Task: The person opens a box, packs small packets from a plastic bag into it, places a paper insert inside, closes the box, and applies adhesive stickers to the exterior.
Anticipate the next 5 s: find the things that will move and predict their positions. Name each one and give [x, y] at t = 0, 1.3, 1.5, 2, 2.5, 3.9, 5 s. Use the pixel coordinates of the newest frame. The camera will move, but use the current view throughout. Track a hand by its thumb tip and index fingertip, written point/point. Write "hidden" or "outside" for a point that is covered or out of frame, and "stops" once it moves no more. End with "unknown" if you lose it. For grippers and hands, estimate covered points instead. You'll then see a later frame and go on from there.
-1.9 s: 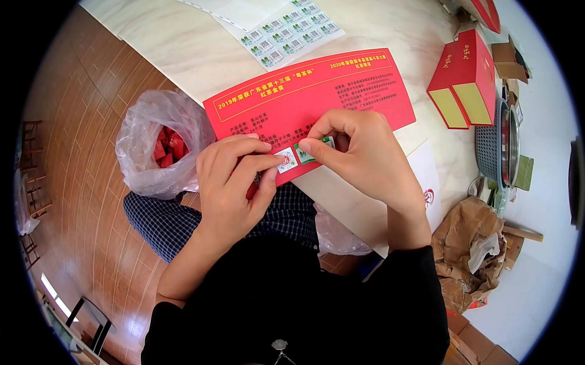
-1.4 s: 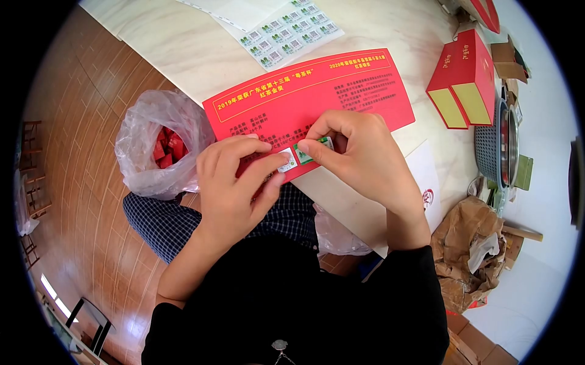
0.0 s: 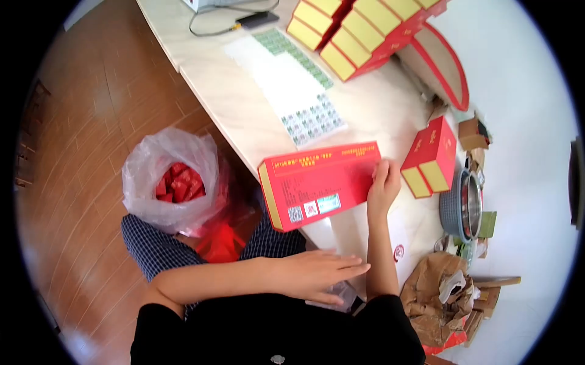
red gift box with stickers: [322, 184] hidden outside outside stops
red gift box with gold interior: [438, 153] [438, 153] [438, 154] [439, 155] [440, 157] [322, 167] [327, 158]
left hand: [342, 295]/[365, 258] [297, 167]/[301, 147] [295, 166]/[299, 150] [296, 165]/[299, 152] [297, 163]/[300, 152] [272, 126]/[271, 110] [278, 83]/[277, 83]

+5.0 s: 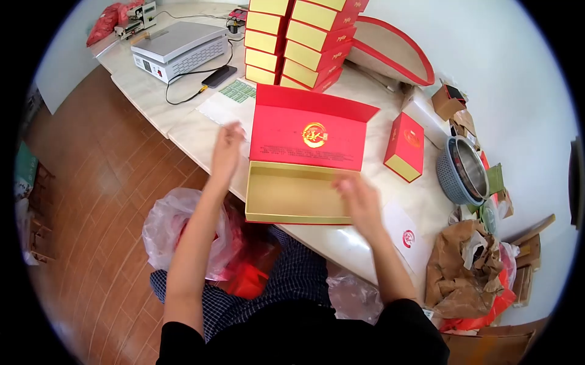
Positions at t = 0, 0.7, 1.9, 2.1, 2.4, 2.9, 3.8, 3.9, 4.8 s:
clear plastic bag of red packets: [187, 235] [187, 235] [187, 235] [187, 235] [187, 235] [187, 235] [221, 228] [229, 232] [191, 258]
left hand: [239, 125]/[242, 125] outside/[145, 347] [140, 316]/[134, 288] [135, 320]/[127, 295] [109, 364]/[90, 351] [168, 256]/[155, 251] [201, 250]/[204, 249] [214, 261]/[218, 259] [153, 304]/[152, 295]

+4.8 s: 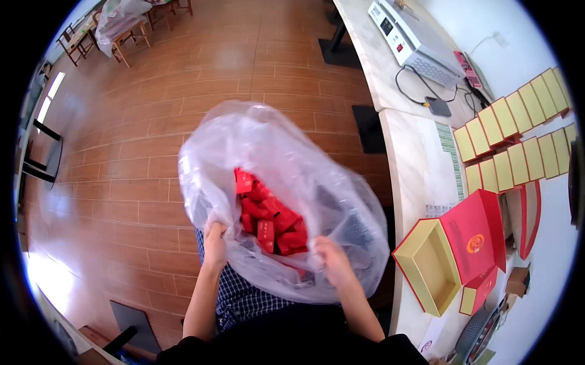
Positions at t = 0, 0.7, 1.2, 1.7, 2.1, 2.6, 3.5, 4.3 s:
clear plastic bag of red packets: [279, 208] [317, 211] [306, 223] [322, 238] [312, 229] [316, 219] [310, 213] [307, 214]
left hand: [221, 227]/[227, 217] [238, 224]/[231, 205] [288, 227]/[291, 199] [309, 189]/[313, 174] [308, 180]/[310, 174] [307, 198]/[301, 191] [278, 215]/[279, 215] [279, 229]/[273, 223]
right hand: [318, 250]/[312, 247] [358, 257]/[362, 252] [350, 280]/[345, 278] [325, 332]/[323, 328] [345, 271]/[347, 265] [339, 224]/[346, 212] [302, 229]/[306, 218] [297, 221]/[307, 209]

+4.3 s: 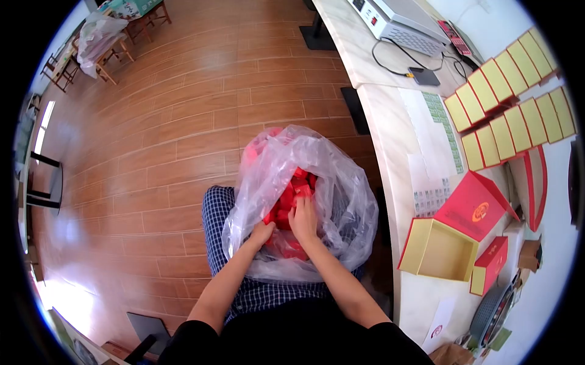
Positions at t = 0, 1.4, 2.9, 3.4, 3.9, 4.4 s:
clear plastic bag of red packets: [300, 203] [269, 212] [294, 200] [301, 198] [290, 192] [290, 192]
left hand: [272, 221]/[267, 216] [229, 205]/[236, 197] [255, 204]/[262, 206] [267, 208]/[271, 206] [274, 212]/[272, 208] [267, 211]/[259, 207]
right hand: [288, 211]/[297, 198] [292, 250]/[295, 243] [276, 210]/[281, 191] [303, 214]/[295, 213] [284, 220]/[286, 215] [297, 228]/[301, 215]

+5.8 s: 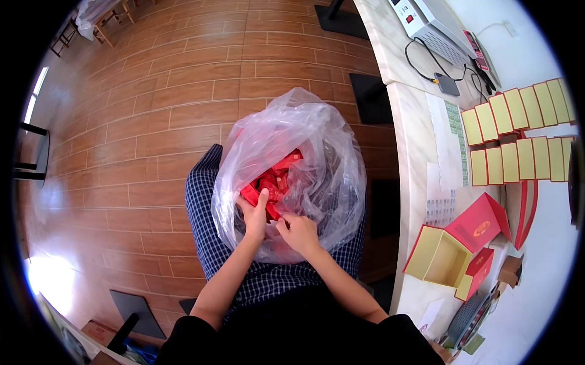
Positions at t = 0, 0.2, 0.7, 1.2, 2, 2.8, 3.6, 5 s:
bunch of small red packets: [259, 202] [263, 204] [262, 206] [261, 213] [262, 213] [272, 215] [230, 164] [251, 166]
left hand: [264, 190]/[242, 184] [273, 198]/[245, 187] [271, 201]/[241, 190] [266, 208]/[242, 196] [267, 204]/[240, 191] [283, 214]/[270, 193] [220, 149]/[230, 148] [258, 153]/[249, 158]
right hand: [280, 220]/[284, 223] [286, 221]/[288, 230] [296, 216]/[289, 233] [281, 222]/[291, 228] [289, 225]/[294, 232] [284, 192]/[285, 189] [289, 172]/[295, 157] [277, 157]/[282, 147]

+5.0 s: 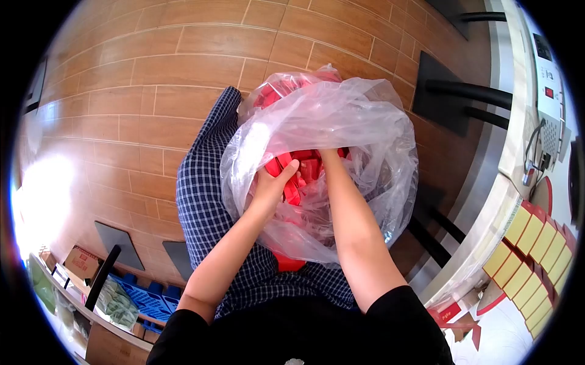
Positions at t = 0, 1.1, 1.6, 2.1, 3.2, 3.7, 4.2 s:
bunch of small red packets: [283, 173] [373, 321] outside outside outside [423, 342] [417, 342]
left hand: [300, 164]/[282, 151] [383, 318]/[383, 277] [362, 362]/[349, 356] outside outside [435, 343]/[447, 331] [431, 345]/[436, 334]
right hand: [313, 127]/[322, 115] [373, 341]/[391, 339] outside outside outside [436, 346]/[443, 333] [432, 343]/[437, 329]

